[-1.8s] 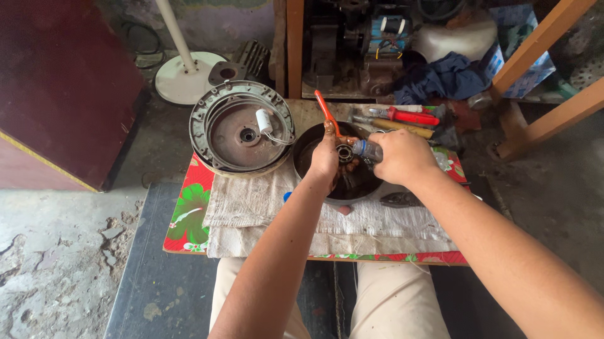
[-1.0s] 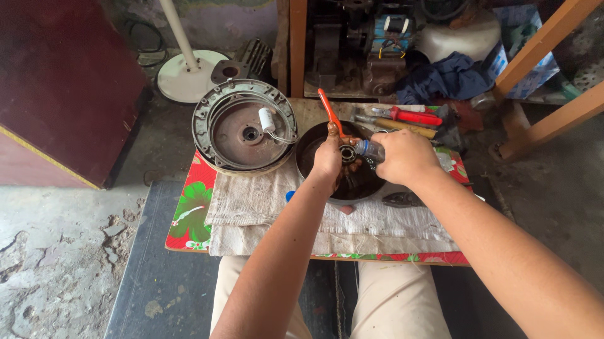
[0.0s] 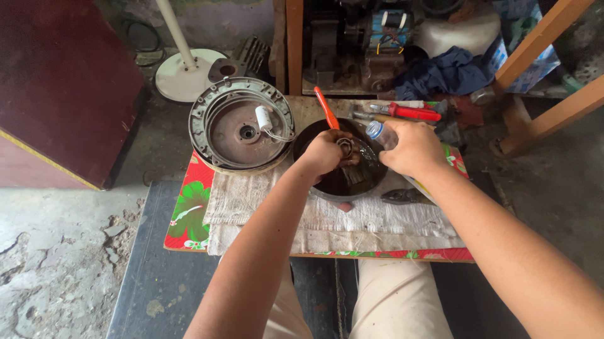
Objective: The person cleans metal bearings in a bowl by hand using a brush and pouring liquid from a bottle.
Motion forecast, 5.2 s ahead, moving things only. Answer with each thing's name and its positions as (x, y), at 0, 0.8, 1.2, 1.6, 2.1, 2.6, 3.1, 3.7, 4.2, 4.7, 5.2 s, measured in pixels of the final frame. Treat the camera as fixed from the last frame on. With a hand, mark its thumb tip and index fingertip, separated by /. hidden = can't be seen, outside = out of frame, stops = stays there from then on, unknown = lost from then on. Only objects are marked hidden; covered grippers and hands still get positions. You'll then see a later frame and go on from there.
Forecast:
clear plastic bottle: (390, 138) (397, 136) (397, 135) (393, 138) (409, 135) (422, 130) (422, 130) (417, 136) (414, 135) (417, 134) (414, 139)
metal ball bearing: (344, 148) hidden hidden hidden hidden hidden hidden hidden hidden (254, 152) (254, 152)
left hand: (349, 141)/(354, 137) (346, 160)/(348, 151) (361, 125)/(343, 141) (346, 156)/(348, 139) (341, 152)/(346, 142) (337, 148)/(345, 149) (338, 143)/(335, 137) (346, 130)/(332, 120) (294, 142)/(301, 123) (320, 169)/(317, 160) (340, 168)/(333, 157)
right hand: (384, 154)/(385, 134) (389, 150)/(390, 130) (388, 150)/(389, 123) (386, 154)/(388, 128) (395, 147)/(405, 124) (405, 143)/(412, 130) (404, 143)/(411, 132) (401, 146)/(408, 132) (399, 149)/(408, 129) (402, 147)/(407, 130) (399, 152)/(407, 138)

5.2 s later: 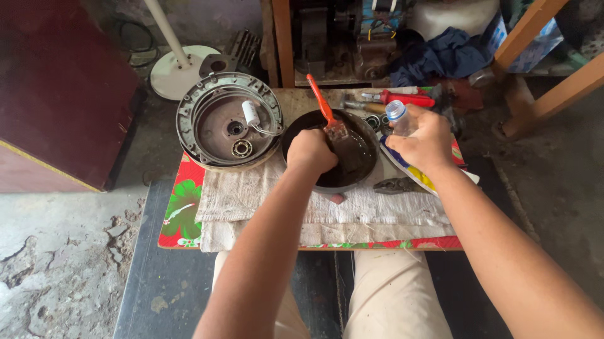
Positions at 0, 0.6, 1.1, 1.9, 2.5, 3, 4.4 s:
clear plastic bottle: (403, 126) (371, 129) (371, 134) (370, 136) stops
metal ball bearing: (333, 146) (341, 136) (337, 138) (337, 138) (338, 139) (339, 140) (334, 139)
left hand: (331, 159)/(324, 148) (341, 146)/(346, 127) (340, 149)/(340, 128) (343, 150)/(339, 132) (344, 149)/(339, 132) (345, 150)/(339, 133) (334, 144)/(341, 137)
right hand: (388, 140)/(396, 125) (369, 145)/(365, 121) (374, 147)/(363, 128) (374, 149)/(362, 129) (375, 150)/(363, 127) (375, 152)/(364, 131) (373, 152)/(364, 138)

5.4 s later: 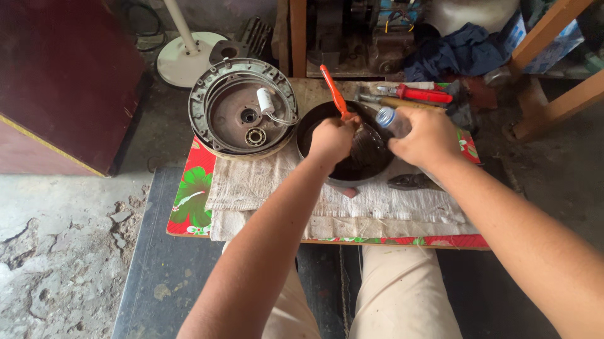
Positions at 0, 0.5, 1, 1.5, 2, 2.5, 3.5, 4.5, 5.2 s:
clear plastic bottle: (400, 127) (441, 116) (440, 115) (439, 116) (431, 115) (435, 115) (448, 120) (401, 136) (399, 139)
metal ball bearing: hidden (391, 115) (391, 115) (391, 115) (391, 115) (391, 115) hidden (359, 142) (360, 141)
left hand: (350, 126)/(354, 131) (361, 127)/(356, 128) (354, 139)/(354, 123) (381, 110)/(387, 111) (285, 108)/(273, 110) (296, 110)/(307, 101) (396, 111)/(398, 112) (352, 159)/(369, 131) (354, 158)/(369, 130)
right hand: (394, 141)/(397, 121) (421, 125)/(428, 113) (420, 125)/(428, 113) (419, 126)/(426, 112) (413, 126)/(420, 113) (415, 126)/(422, 112) (429, 127)/(436, 115) (401, 148)/(396, 128) (403, 153)/(392, 129)

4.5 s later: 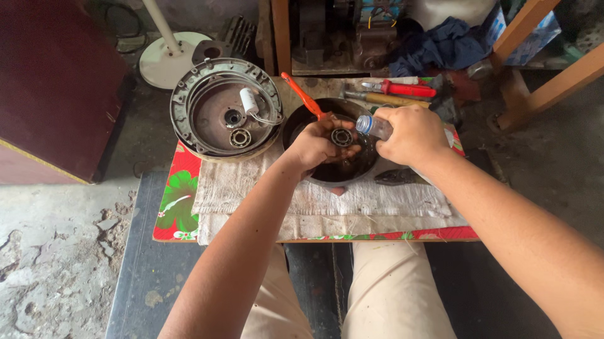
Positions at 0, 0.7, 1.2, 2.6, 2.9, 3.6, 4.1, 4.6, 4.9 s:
clear plastic bottle: (382, 130) (380, 133) (380, 134) (373, 136) (377, 134) (382, 134) (377, 137) (382, 133) (422, 114)
left hand: (335, 156)/(350, 126) (337, 154)/(351, 125) (341, 153)/(351, 126) (345, 154)/(354, 132) (346, 144)/(352, 136) (346, 147)/(333, 135) (347, 142)/(355, 136) (342, 139)/(353, 134) (342, 128)/(346, 141)
right hand: (383, 142)/(377, 122) (385, 147)/(373, 124) (386, 147)/(373, 127) (381, 149)/(370, 131) (383, 147)/(371, 125) (385, 147)/(376, 128) (385, 150)/(373, 130) (384, 148)/(378, 129) (404, 121)/(409, 107)

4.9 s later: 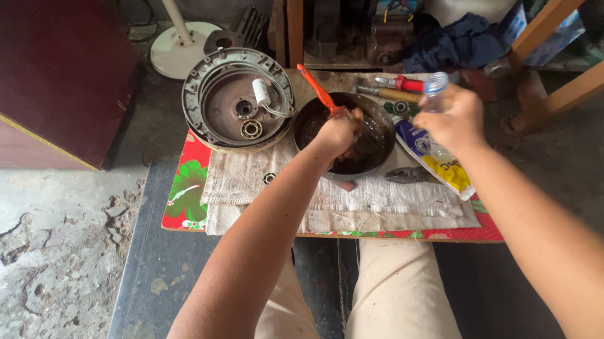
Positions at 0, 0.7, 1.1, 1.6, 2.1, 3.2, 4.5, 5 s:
clear plastic bottle: (436, 111) (454, 115) (454, 113) (448, 116) (449, 118) (458, 117) (431, 116) (408, 128)
metal ball bearing: hidden (399, 108) (399, 108) (399, 108) (399, 108) hidden (365, 123) (365, 128)
left hand: (353, 123)/(356, 137) (333, 146)/(347, 130) (355, 101)/(357, 113) (333, 121)/(337, 122) (251, 113)/(251, 118) (421, 115)/(420, 114) (368, 133)/(371, 106) (368, 145)/(371, 114)
right hand: (418, 118)/(423, 104) (436, 111)/(445, 97) (439, 110)/(445, 97) (431, 113)/(439, 101) (429, 117)/(439, 105) (442, 114)/(450, 101) (411, 125)/(417, 107) (407, 138)/(401, 121)

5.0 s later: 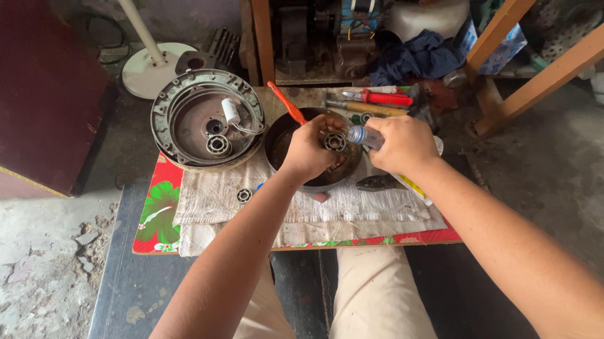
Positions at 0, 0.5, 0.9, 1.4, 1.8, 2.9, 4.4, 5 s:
clear plastic bottle: (376, 140) (370, 143) (370, 143) (370, 143) (369, 142) (386, 132) (427, 129) (426, 131)
left hand: (340, 158)/(340, 128) (338, 160)/(336, 131) (339, 161)/(337, 131) (339, 163)/(337, 134) (336, 158)/(339, 141) (333, 151)/(330, 146) (323, 131)/(320, 135) (310, 156)/(309, 151)
right hand: (376, 150)/(369, 133) (373, 156)/(363, 139) (373, 158)/(362, 134) (371, 157)/(362, 133) (371, 156)/(362, 136) (375, 144)/(380, 120) (408, 132)/(416, 119) (408, 132)/(415, 120)

